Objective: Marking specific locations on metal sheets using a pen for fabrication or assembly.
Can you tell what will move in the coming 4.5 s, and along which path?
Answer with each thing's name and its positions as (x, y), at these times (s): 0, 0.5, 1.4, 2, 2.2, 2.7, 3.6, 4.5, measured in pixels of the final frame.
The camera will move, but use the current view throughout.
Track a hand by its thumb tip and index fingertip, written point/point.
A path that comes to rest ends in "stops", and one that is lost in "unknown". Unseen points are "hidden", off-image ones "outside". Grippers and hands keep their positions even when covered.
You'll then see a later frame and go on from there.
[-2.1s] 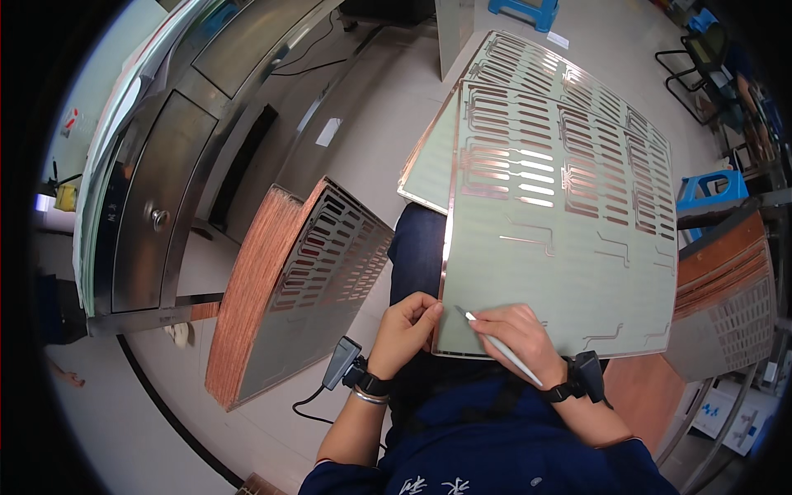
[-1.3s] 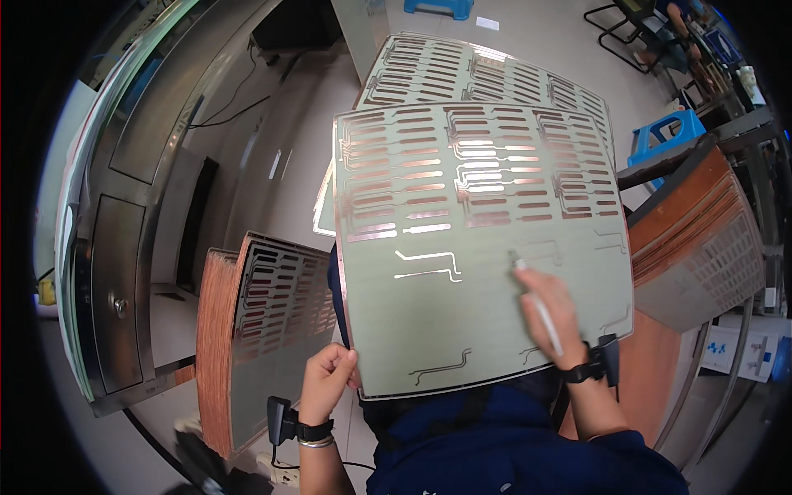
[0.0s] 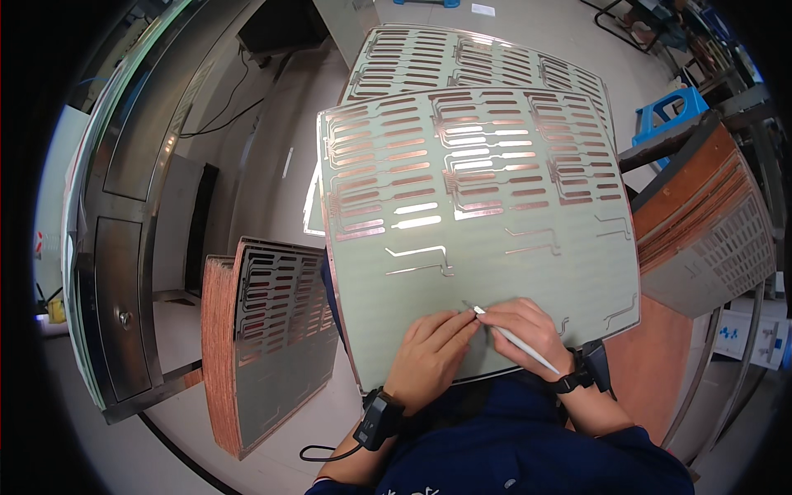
white pen-shaped tool: (514, 339) (518, 341) (545, 274) (561, 291) (541, 286) (588, 300) stops
left hand: (461, 349)/(476, 321) (460, 350)/(476, 324) (373, 328)/(371, 298) (359, 327)/(358, 298) (357, 325)/(356, 297) (352, 325)/(352, 296) stops
right hand: (495, 333)/(485, 317) (496, 334)/(486, 320) (537, 267)/(528, 237) (557, 277)/(556, 252) (534, 287)/(530, 261) (578, 287)/(586, 269) stops

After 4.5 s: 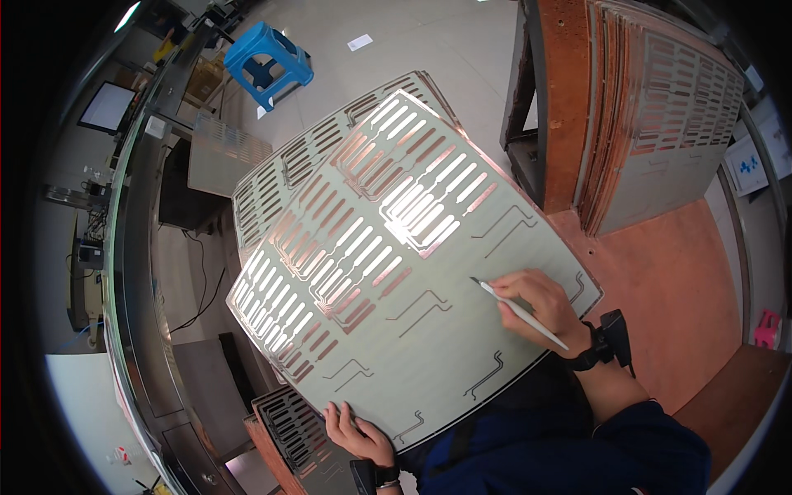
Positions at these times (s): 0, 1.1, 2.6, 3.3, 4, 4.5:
white pen-shaped tool: (522, 314) (542, 297) (545, 291) (504, 319) (527, 272) (526, 270)
right hand: (502, 306)/(503, 294) (525, 284)/(530, 274) (527, 277)/(531, 269) (484, 308)/(480, 299) (509, 258)/(508, 245) (506, 255)/(507, 245)

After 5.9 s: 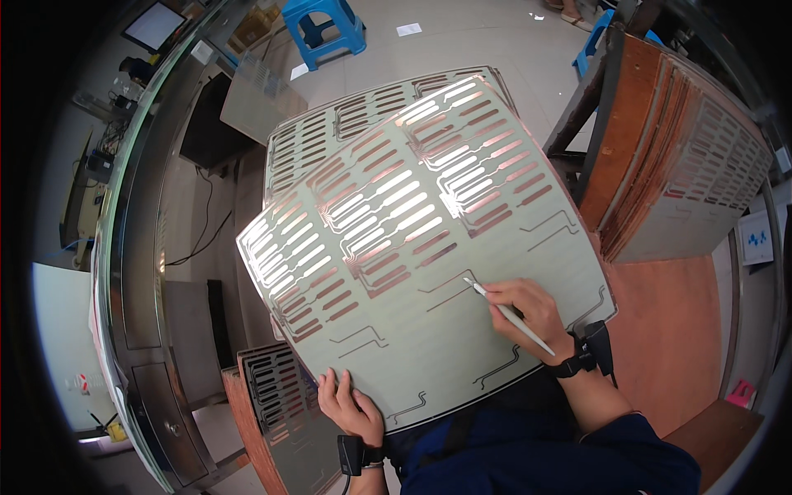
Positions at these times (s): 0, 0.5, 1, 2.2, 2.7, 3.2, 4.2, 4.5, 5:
pale green sheet with copper traces: (427, 260) (424, 263) (421, 266) (421, 289) (443, 303) (437, 288) (404, 244) (398, 250) (411, 243)
white pen-shaped tool: (512, 317) (530, 315) (544, 296) (655, 164) hidden hidden (673, 259) (570, 333) (552, 362)
right hand: (494, 307)/(494, 299) (511, 303)/(514, 292) (522, 285)/(524, 274) (629, 125)/(615, 122) (708, 133)/(670, 91) (639, 219)/(595, 197) (664, 235)/(653, 211) (545, 334)/(535, 325) (524, 354)/(523, 346)

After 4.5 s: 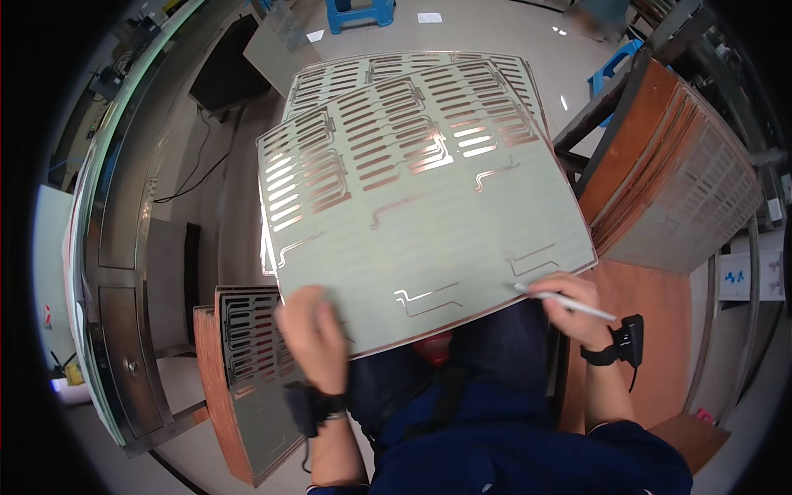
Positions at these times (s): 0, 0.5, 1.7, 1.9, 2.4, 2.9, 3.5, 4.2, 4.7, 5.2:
pale green sheet with copper traces: (415, 196) (423, 195) (425, 193) (423, 193) (427, 192) (425, 189) (431, 186) (436, 183) stops
white pen-shaped tool: (568, 302) (547, 331) (532, 331) (530, 331) (520, 292) (525, 299) (576, 241) (577, 228) (565, 224) (566, 216)
left hand: (321, 305)/(318, 292) (485, 340)/(502, 314) unknown
right hand: (543, 300)/(535, 291) (519, 322)/(521, 310) (502, 322)/(503, 314) (503, 317)/(501, 311) (494, 277)/(497, 266) (500, 281)/(502, 272) (557, 226)/(559, 211) (557, 219)/(556, 203) (548, 211)/(548, 198) (548, 204)/(545, 192)

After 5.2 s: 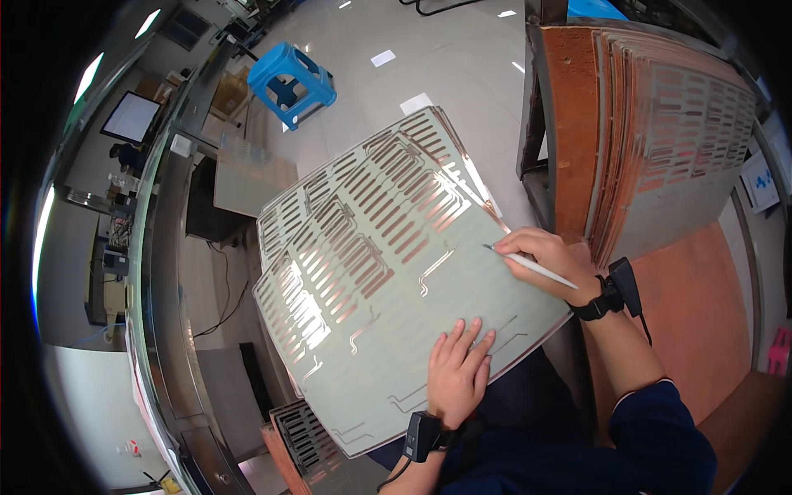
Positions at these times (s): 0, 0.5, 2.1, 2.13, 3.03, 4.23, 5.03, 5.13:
pale green sheet with copper traces: (394, 292) (392, 292) (387, 294) (387, 295) (385, 299) (378, 305) stops
white pen-shaped tool: (533, 266) (523, 252) (549, 291) (549, 287) (541, 297) (469, 324) (482, 283) (482, 291)
left hand: (485, 358)/(492, 333) (482, 353)/(490, 328) (484, 350)/(491, 326) (484, 350)/(491, 326) (488, 352)/(495, 331) (451, 383)/(452, 363) stops
right hand: (510, 262)/(503, 251) (502, 248)/(492, 239) (529, 282)/(526, 273) (528, 278)/(526, 269) (522, 276)/(518, 272) (449, 313)/(438, 307) (462, 274)/(455, 265) (462, 277)/(454, 268)

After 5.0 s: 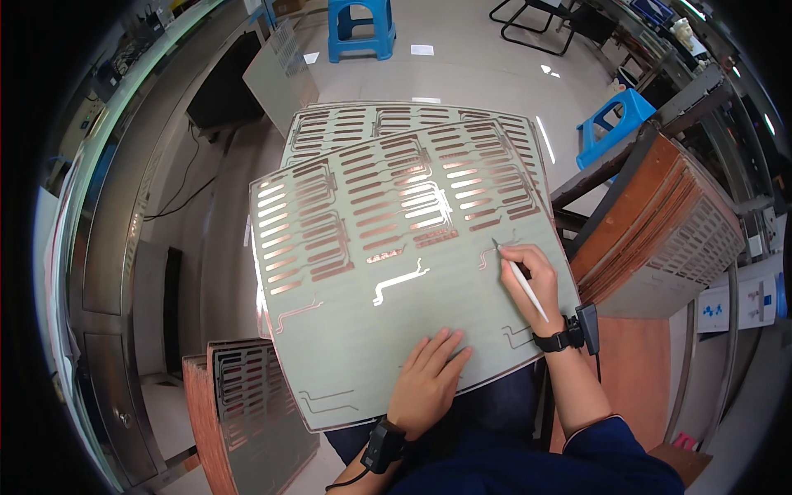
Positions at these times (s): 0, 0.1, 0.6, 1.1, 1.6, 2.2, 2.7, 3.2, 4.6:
pale green sheet with copper traces: (408, 262) (411, 263) (411, 263) (412, 261) (408, 262) (402, 269) (396, 271) (382, 275) (381, 276)
white pen-shaped tool: (522, 282) (520, 289) (527, 307) (516, 300) (500, 292) (474, 359) (454, 353) (429, 378) (425, 358)
left hand: (454, 370)/(468, 350) (454, 370)/(467, 350) (454, 370)/(467, 350) (452, 369)/(467, 350) (455, 371)/(470, 350) (450, 384)/(457, 367) (420, 380)/(424, 361) (396, 398)/(397, 384) (403, 407)/(405, 392)
right hand: (505, 267)/(505, 257) (504, 269)/(504, 259) (509, 289)/(509, 279) (497, 285)/(497, 274) (477, 277)/(474, 266) (449, 353)/(441, 346) (427, 346)/(418, 336) (406, 377)/(394, 369) (401, 355)/(392, 349)

